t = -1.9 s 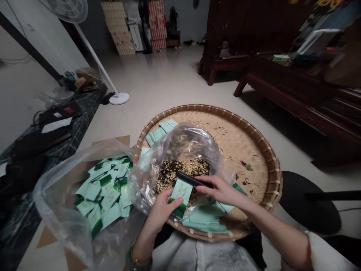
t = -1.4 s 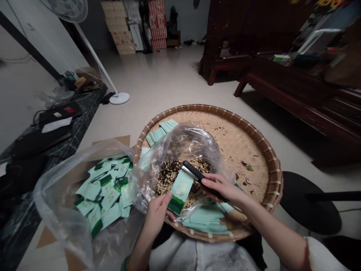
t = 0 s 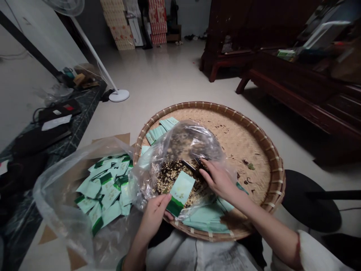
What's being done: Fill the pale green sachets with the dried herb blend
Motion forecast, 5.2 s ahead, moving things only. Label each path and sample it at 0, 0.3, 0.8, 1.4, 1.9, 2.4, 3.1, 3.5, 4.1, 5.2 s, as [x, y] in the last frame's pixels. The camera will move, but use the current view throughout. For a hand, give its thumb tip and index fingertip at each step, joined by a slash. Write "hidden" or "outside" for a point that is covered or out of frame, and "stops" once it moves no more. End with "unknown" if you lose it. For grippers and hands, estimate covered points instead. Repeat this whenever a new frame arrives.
pale green sachet: [180, 193] [187, 204] [110, 180] hidden hidden hidden hidden hidden hidden hidden
pale green sachet: hidden hidden hidden hidden hidden [200, 212] [185, 204] [186, 206] [184, 190] [311, 147]
left hand: [174, 196]/[173, 207] [182, 201]/[179, 216] [137, 191]/[146, 181] [184, 210]/[187, 205] [182, 206]/[186, 202] [182, 205]/[185, 200] [181, 192]/[180, 199] [181, 192]/[178, 195] [178, 197]/[181, 195] [128, 192]/[117, 185]
right hand: [200, 171]/[198, 162] [188, 179]/[195, 187] [191, 182]/[192, 187] [205, 212]/[202, 209] [203, 214]/[200, 213] [205, 208]/[207, 216] [184, 190]/[173, 181] [184, 191]/[175, 185] [186, 191]/[191, 197] [283, 165]/[236, 172]

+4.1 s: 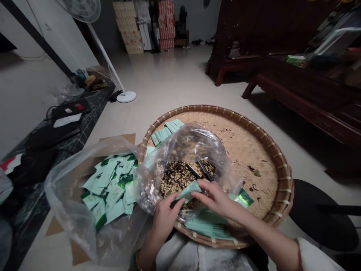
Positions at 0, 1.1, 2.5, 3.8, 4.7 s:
pale green sachet: [188, 193] [325, 156] outside [166, 197] [163, 197]
left hand: [182, 199]/[185, 197] [134, 190]/[123, 182] [127, 207]/[122, 199] [169, 198]/[166, 185] [167, 196]/[164, 186]
right hand: [191, 193]/[195, 200] [294, 173]/[243, 177] outside [197, 187]/[191, 171] [187, 191]/[179, 183]

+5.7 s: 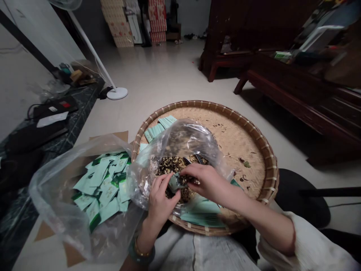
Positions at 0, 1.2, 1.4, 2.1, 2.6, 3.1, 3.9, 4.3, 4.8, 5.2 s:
black handheld heat sealer: [196, 161] [196, 161] [196, 161] [196, 161] [196, 161] [196, 161] [196, 161] [196, 161] [198, 167] [200, 183]
pale green sachet: [174, 185] [170, 193] [172, 192] [173, 191] [182, 186] [181, 190] [183, 187] [181, 192] [176, 191] [179, 195]
left hand: [174, 187]/[174, 173] [172, 192]/[172, 179] [175, 192]/[173, 179] [175, 191]/[174, 177] [176, 195]/[174, 188] [180, 186]/[178, 182] [189, 200]/[186, 190] [183, 184]/[184, 186] [184, 192]/[180, 186] [187, 196]/[182, 190]
right hand: [189, 183]/[179, 179] [181, 200]/[172, 187] [181, 196]/[179, 197] [181, 194]/[182, 193] [194, 178]/[197, 183] [183, 186]/[186, 187] [183, 176]/[186, 181] [185, 174]/[184, 176] [196, 172]/[196, 152] [197, 190]/[188, 178]

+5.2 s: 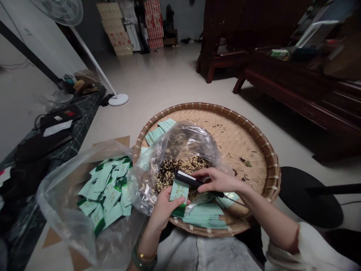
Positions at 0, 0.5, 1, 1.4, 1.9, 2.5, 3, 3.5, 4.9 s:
black handheld heat sealer: [198, 184] [194, 182] [194, 180] [194, 180] [199, 169] stops
pale green sachet: [179, 197] [178, 197] [177, 195] [177, 194] [174, 190] [110, 179] [110, 179] hidden hidden
pale green sachet: hidden hidden hidden hidden hidden hidden [201, 212] [190, 193] [181, 189]
left hand: [188, 198]/[183, 192] [188, 198]/[184, 193] [186, 197]/[182, 193] [185, 195]/[182, 191] [180, 192]/[178, 188] [107, 198]/[127, 172] [160, 189]/[162, 176] [191, 199]/[190, 188] [171, 190]/[175, 188]
right hand: [197, 192]/[188, 180] [192, 187]/[187, 181] [196, 185]/[188, 177] [191, 185]/[187, 178] [197, 174]/[193, 165] [202, 216]/[203, 214] [202, 210]/[201, 212] [195, 186]/[189, 173] [189, 186]/[188, 190]

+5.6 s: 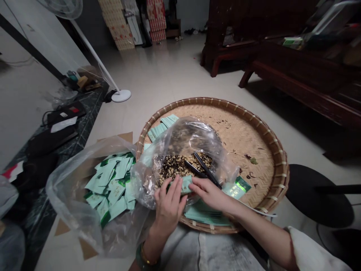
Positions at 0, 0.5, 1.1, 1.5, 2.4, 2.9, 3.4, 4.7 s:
pale green sachet: [184, 185] [178, 190] [171, 186] [170, 185] [175, 183] [175, 183] [177, 183] [173, 187]
left hand: [181, 193]/[181, 178] [177, 193]/[179, 182] [172, 189]/[170, 177] [172, 187]/[169, 174] [178, 185]/[173, 170] [178, 186]/[172, 170] [178, 187]/[173, 171] [175, 189]/[170, 174]
right hand: [187, 185]/[190, 194] [188, 187]/[184, 193] [191, 185]/[179, 175] [189, 189]/[181, 184] [179, 178]/[174, 173] [185, 178]/[176, 176] [186, 184]/[175, 166] [183, 178]/[182, 182]

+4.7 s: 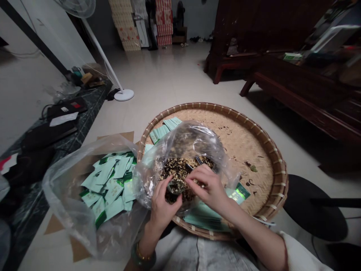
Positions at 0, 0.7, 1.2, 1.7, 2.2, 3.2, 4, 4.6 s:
black handheld heat sealer: [197, 165] [197, 165] [197, 165] [201, 173] [207, 173] [203, 181] stops
left hand: [176, 192]/[173, 176] [177, 193]/[175, 185] [180, 183]/[178, 185] [181, 185]/[180, 182] [181, 184]/[181, 182] [186, 189]/[184, 190] stops
right hand: [187, 181]/[185, 184] [187, 180]/[186, 182] [183, 183]/[185, 184] [199, 177]/[195, 162] [204, 179]/[200, 165] [199, 186]/[193, 177] stops

